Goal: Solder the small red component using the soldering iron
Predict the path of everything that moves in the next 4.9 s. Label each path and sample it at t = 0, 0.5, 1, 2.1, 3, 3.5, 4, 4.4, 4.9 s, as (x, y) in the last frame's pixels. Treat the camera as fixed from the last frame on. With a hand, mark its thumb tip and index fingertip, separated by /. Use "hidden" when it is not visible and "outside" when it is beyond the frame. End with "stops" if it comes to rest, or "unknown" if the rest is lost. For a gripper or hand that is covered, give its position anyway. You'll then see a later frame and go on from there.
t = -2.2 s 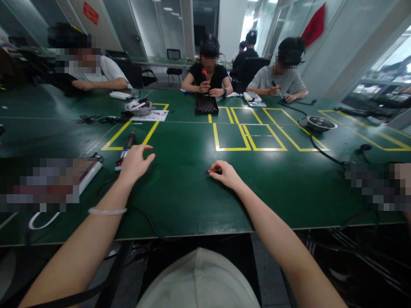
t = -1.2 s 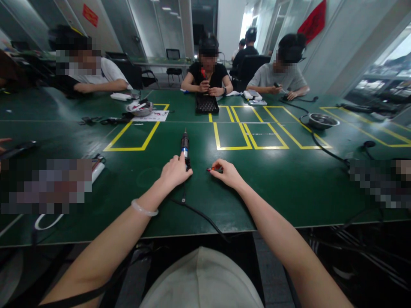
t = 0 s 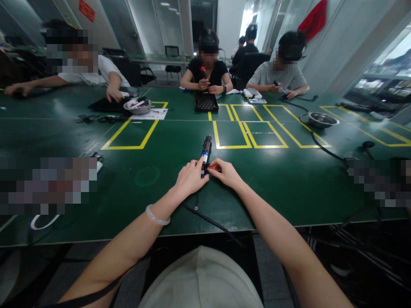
black and blue corded soldering iron: (205, 156) (206, 156) (207, 155) (204, 154) (149, 149) (139, 148) stops
small red component: (209, 169) (209, 168) (209, 169) (202, 169) (147, 164) (139, 161) (140, 159) (202, 162) (211, 169)
left hand: (207, 175)/(204, 158) (207, 174)/(205, 158) (209, 173)/(206, 158) (206, 171)/(203, 157) (151, 164)/(148, 151) (143, 164)/(136, 159) (144, 159)/(140, 159) (204, 160)/(206, 161) (211, 171)/(214, 161)
right hand: (209, 171)/(211, 170) (210, 171)/(211, 169) (209, 170)/(211, 169) (215, 163)/(215, 166) (215, 165)/(213, 168) (214, 166)/(213, 168) (214, 166)/(213, 168) (214, 165)/(213, 167) (210, 168)/(212, 168)

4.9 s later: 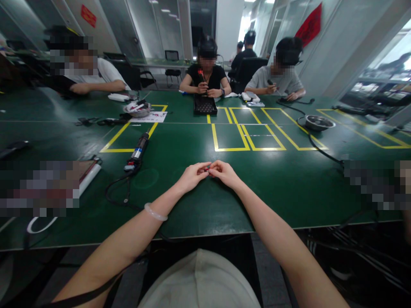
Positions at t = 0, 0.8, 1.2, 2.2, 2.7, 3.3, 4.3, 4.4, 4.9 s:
black and blue corded soldering iron: (138, 151) (138, 151) (138, 151) (138, 151) (138, 151) (138, 151) (169, 151) (178, 152) (198, 156)
left hand: (210, 173)/(212, 164) (208, 171)/(207, 168) (207, 173)/(208, 166) (207, 172)/(207, 169) (207, 173)/(208, 170) (186, 161)/(187, 158) (178, 168)/(171, 156) (188, 169)/(182, 157) (203, 174)/(203, 161)

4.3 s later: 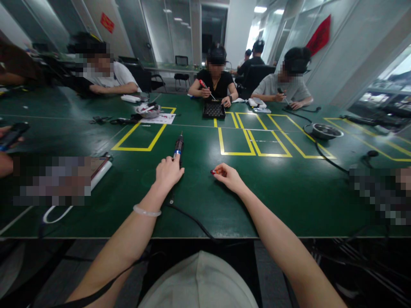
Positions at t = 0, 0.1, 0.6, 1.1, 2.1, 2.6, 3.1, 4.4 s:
black and blue corded soldering iron: (178, 152) (187, 154) (206, 158) (208, 161) (208, 161) (208, 161) (209, 160) (196, 158)
small red component: (213, 172) (214, 172) (216, 171) (216, 174) (215, 173) (215, 174) (215, 173) (194, 172)
left hand: (185, 169)/(179, 157) (194, 171)/(189, 159) (209, 176)/(209, 163) (212, 180)/(212, 167) (212, 179)/(212, 167) (212, 179)/(212, 167) (213, 178)/(212, 166) (198, 175)/(197, 163)

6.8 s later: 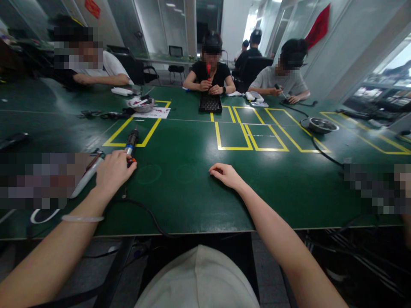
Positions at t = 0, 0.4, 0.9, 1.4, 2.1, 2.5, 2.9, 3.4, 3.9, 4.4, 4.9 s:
small red component: (131, 160) (131, 158) (168, 155) (208, 167) stops
left hand: (138, 163)/(131, 158) (136, 160)/(128, 158) (175, 158)/(170, 155) (209, 170)/(209, 168) (209, 169)/(211, 176) (207, 167)/(211, 175) (209, 172)/(211, 172) (209, 173)/(208, 171) (209, 173)/(209, 171) (195, 162)/(196, 162) (139, 160)/(123, 155)

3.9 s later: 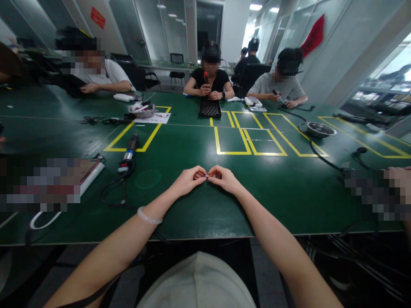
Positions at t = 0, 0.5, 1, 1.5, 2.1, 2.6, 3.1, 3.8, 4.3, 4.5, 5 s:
black and blue corded soldering iron: (129, 154) (129, 154) (128, 155) (151, 159) (204, 161) (202, 161) (202, 161) (203, 159) (194, 161) (179, 159) (132, 153)
small red component: (207, 176) (208, 174) (207, 175) (208, 175) (213, 173) (210, 174) (207, 175) (208, 174) (195, 176) (178, 176) (155, 171)
left hand: (208, 178)/(208, 176) (194, 168)/(195, 167) (140, 166)/(124, 161) (158, 171)/(148, 161) (208, 180)/(204, 163) (208, 182)/(203, 162) (208, 180)/(202, 163) (210, 175)/(206, 159) (199, 178)/(196, 162) (184, 176)/(180, 161) (139, 166)/(133, 155)

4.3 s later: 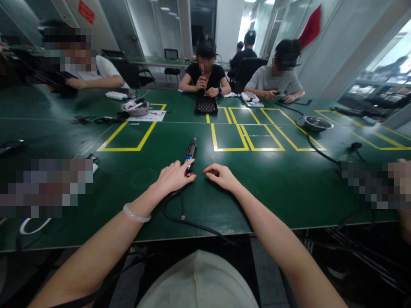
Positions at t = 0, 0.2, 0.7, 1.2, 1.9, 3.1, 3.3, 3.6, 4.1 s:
black and blue corded soldering iron: (189, 158) (173, 157) (125, 153) (124, 152) (121, 155) stops
small red component: (191, 174) (174, 174) (150, 170) (125, 166) (206, 170) (208, 179) (205, 173) stops
left hand: (196, 175)/(192, 159) (180, 174)/(176, 159) (133, 166)/(126, 155) (129, 166)/(120, 165) (206, 171)/(206, 167) (207, 182)/(207, 181) (205, 175)/(206, 173) (204, 173)/(203, 170) (206, 176)/(207, 172)

